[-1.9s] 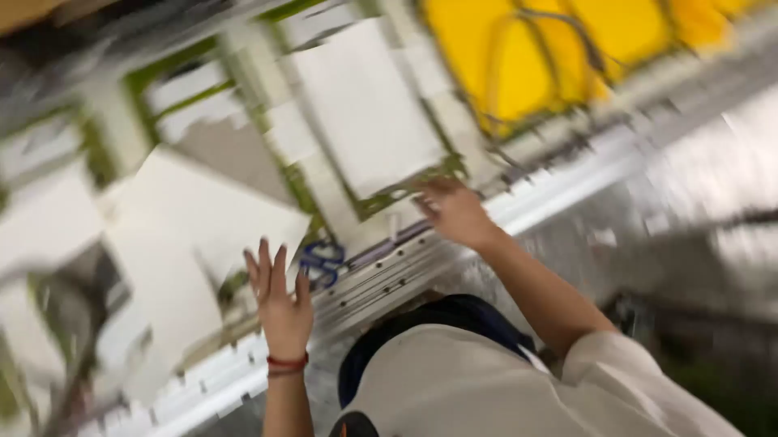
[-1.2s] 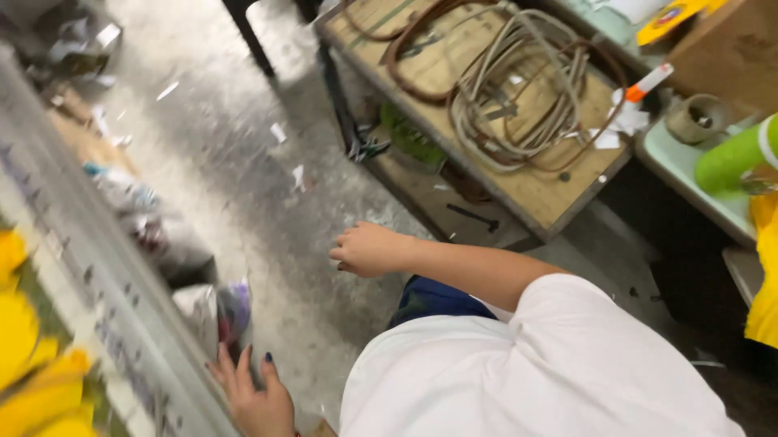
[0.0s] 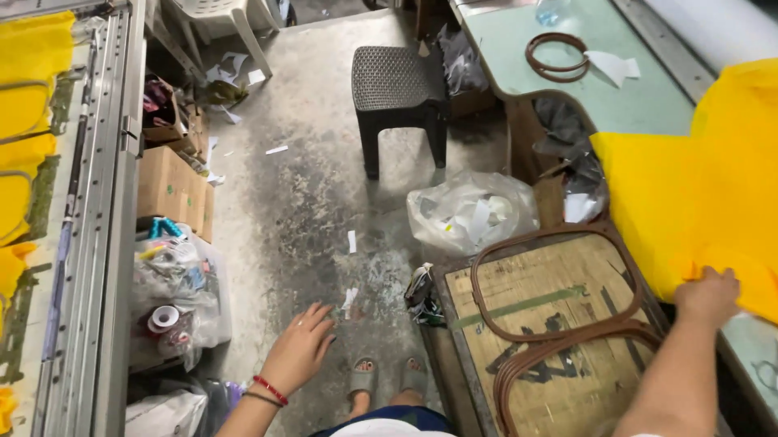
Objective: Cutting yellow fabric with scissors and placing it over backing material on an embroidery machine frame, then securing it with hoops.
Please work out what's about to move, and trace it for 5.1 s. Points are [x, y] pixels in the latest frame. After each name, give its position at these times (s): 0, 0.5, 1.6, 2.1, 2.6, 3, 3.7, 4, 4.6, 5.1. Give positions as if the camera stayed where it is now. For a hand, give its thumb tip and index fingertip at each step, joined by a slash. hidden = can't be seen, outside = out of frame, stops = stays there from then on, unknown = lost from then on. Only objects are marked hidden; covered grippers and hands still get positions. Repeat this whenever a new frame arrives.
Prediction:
yellow fabric piece: [711, 212] [666, 205] outside outside outside outside outside outside outside outside
left hand: [332, 337]/[333, 324] [367, 326]/[369, 301] outside outside outside outside outside outside outside outside
right hand: [693, 280]/[705, 271] [681, 209]/[684, 186] outside outside outside outside outside outside outside outside

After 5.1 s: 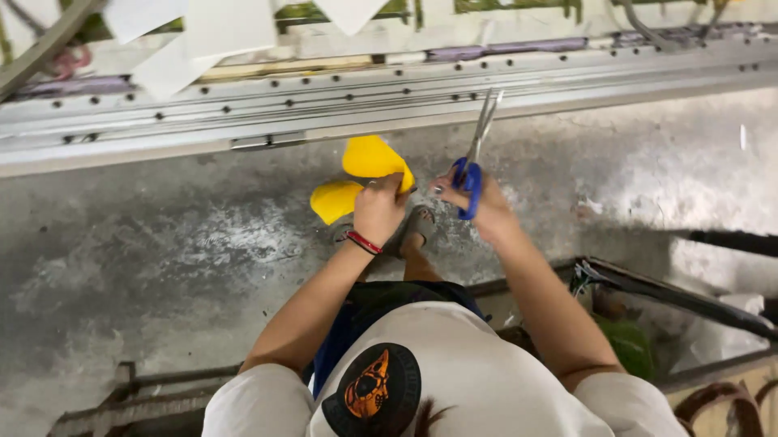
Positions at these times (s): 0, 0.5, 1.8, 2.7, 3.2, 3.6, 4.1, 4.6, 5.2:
yellow fabric piece: [365, 172] [424, 171] [441, 176] [443, 180] [437, 186] [440, 182] [435, 177] [396, 199] [324, 323]
large blue-handled scissors: [473, 164] [499, 160] [494, 238] [492, 248] [492, 249] [490, 248] [477, 246] [425, 239] [346, 183]
left hand: [405, 191]/[400, 178] [461, 199]/[455, 187] [472, 209]/[472, 192] [471, 210]/[465, 209] [465, 209]/[466, 206] [460, 213]/[469, 204] [458, 202]/[465, 196] [376, 188]/[370, 170] [284, 301]/[290, 275]
right hand: [425, 184]/[439, 182] [476, 184]/[488, 172] [492, 234]/[465, 259] [489, 239]/[473, 273] [491, 242]/[476, 276] [491, 240]/[474, 277] [475, 238]/[456, 271] [422, 232]/[424, 259] [343, 226]/[319, 205]

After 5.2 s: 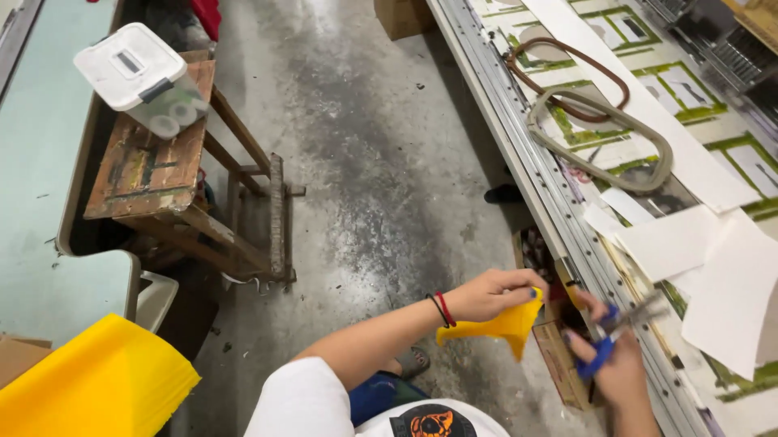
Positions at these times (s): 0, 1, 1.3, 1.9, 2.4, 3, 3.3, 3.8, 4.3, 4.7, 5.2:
yellow fabric piece: [504, 323] [618, 217] [665, 205] [658, 190] [649, 210] [654, 211] [655, 217] [654, 226] [650, 230] [657, 227] [656, 229]
large blue-handled scissors: [611, 330] outside outside [661, 228] [662, 245] [642, 264] [639, 278] [639, 292] [650, 295] [653, 294] [637, 297]
left hand: [532, 292]/[546, 295] [574, 84]/[575, 87] [620, 105]/[630, 93] [677, 201]/[699, 165] [657, 251]/[668, 203] [648, 219]/[639, 225] [665, 235]/[659, 269] [673, 268]/[668, 278] [669, 279]/[660, 283] [678, 277]/[664, 283] [672, 280]/[656, 283]
right hand: [566, 333]/[574, 314] [775, 229]/outside outside [682, 230]/[624, 229] [679, 246]/[632, 242] [651, 259]/[620, 264] [647, 270]/[615, 277] [647, 294]/[610, 286] [668, 297]/[625, 289] [673, 301]/[628, 285] [642, 300]/[611, 290]

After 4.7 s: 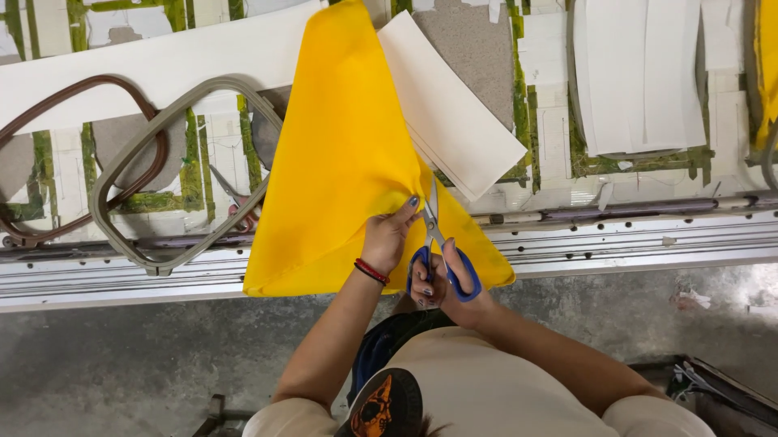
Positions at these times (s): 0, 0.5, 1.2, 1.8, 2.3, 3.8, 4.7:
large blue-handled scissors: [436, 243] [432, 238] [437, 236] [491, 158] stops
small pink-handled scissors: [238, 203] [238, 203] [238, 203] [238, 203] [245, 207] [440, 224] [421, 233]
left hand: [420, 192]/[421, 192] [422, 197]/[419, 202] [423, 197]/[421, 194] [402, 200]/[392, 186] [398, 195]/[389, 215] [391, 179]/[396, 177] [397, 180]/[398, 171]
right hand: [452, 240]/[422, 273] [439, 244]/[419, 272] [450, 239]/[426, 267] [483, 188]/[512, 175] [232, 199]/[246, 191] [448, 229]/[439, 249] [434, 230]/[407, 259]

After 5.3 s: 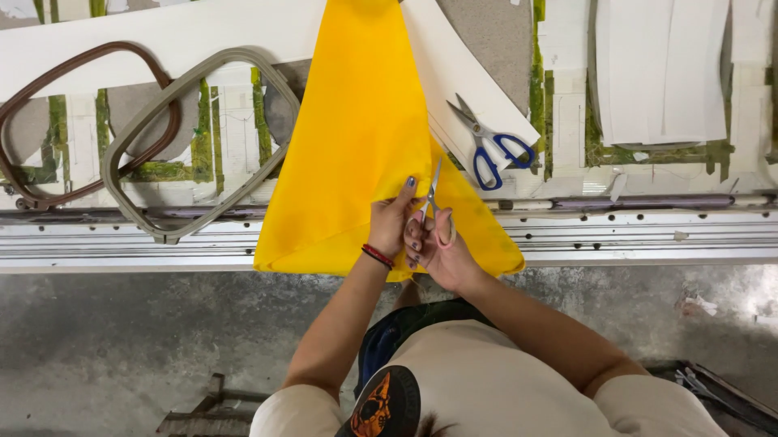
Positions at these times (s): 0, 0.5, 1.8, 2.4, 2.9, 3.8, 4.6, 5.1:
yellow fabric piece: [365, 158] [365, 157] [370, 168] [379, 164] [378, 174] [379, 170] [376, 172] [383, 180]
small pink-handled scissors: [430, 204] [443, 195] [471, 171] [489, 226] [453, 238] [471, 205] [468, 194] [494, 152]
left hand: [413, 180]/[413, 176] [414, 208]/[413, 196] [428, 267]/[426, 253] [396, 217]/[375, 260] [391, 228]/[385, 270] [451, 239]/[440, 191] [430, 228]/[445, 198] [433, 232]/[444, 205]
right hand: [448, 205]/[412, 233] [469, 190]/[436, 228] [503, 151]/[469, 170] [512, 226]/[477, 258] [468, 231]/[432, 266] [489, 201]/[449, 225] [484, 199]/[447, 217] [521, 150]/[480, 172]

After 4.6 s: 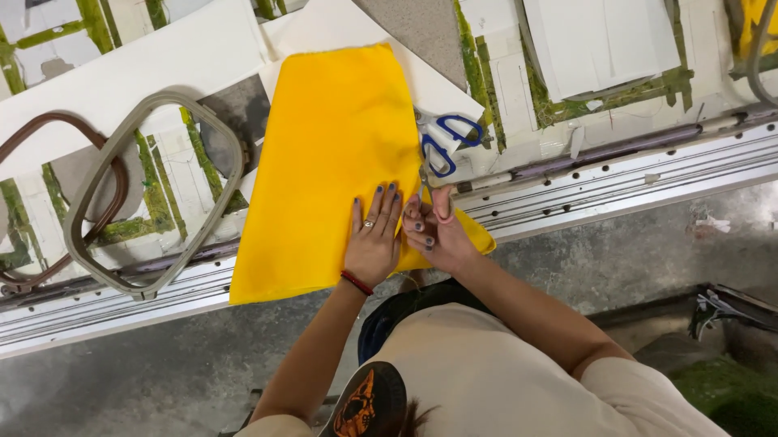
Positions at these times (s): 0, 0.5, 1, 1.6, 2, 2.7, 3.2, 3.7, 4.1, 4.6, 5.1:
yellow fabric piece: [334, 180] [342, 187] [337, 180] [346, 184] [346, 184] [346, 184] [346, 184] [346, 184] [346, 184] [339, 178] [319, 226]
small pink-handled scissors: [425, 185] [439, 137] [398, 34] [389, 11] [434, 12] [378, 6] outside [407, 30] [399, 20] [394, 28] [394, 28]
left hand: [398, 226]/[403, 194] [399, 230]/[403, 202] [395, 230]/[389, 200] [373, 187]/[351, 156] [357, 28]/outside outside outside [168, 242]/[159, 235] [309, 284]/[295, 271] [359, 226]/[357, 231] [294, 193]/[284, 186]
right hand: [444, 185]/[411, 211] [467, 129]/[431, 160] [414, 22]/[397, 53] outside/[403, 44] [427, 28]/[442, 59] [392, 23]/[418, 17] [374, 20]/[378, 31] [411, 56]/[422, 20] [417, 55]/[413, 44] [368, 84]/[372, 75] [249, 201]/[273, 161]

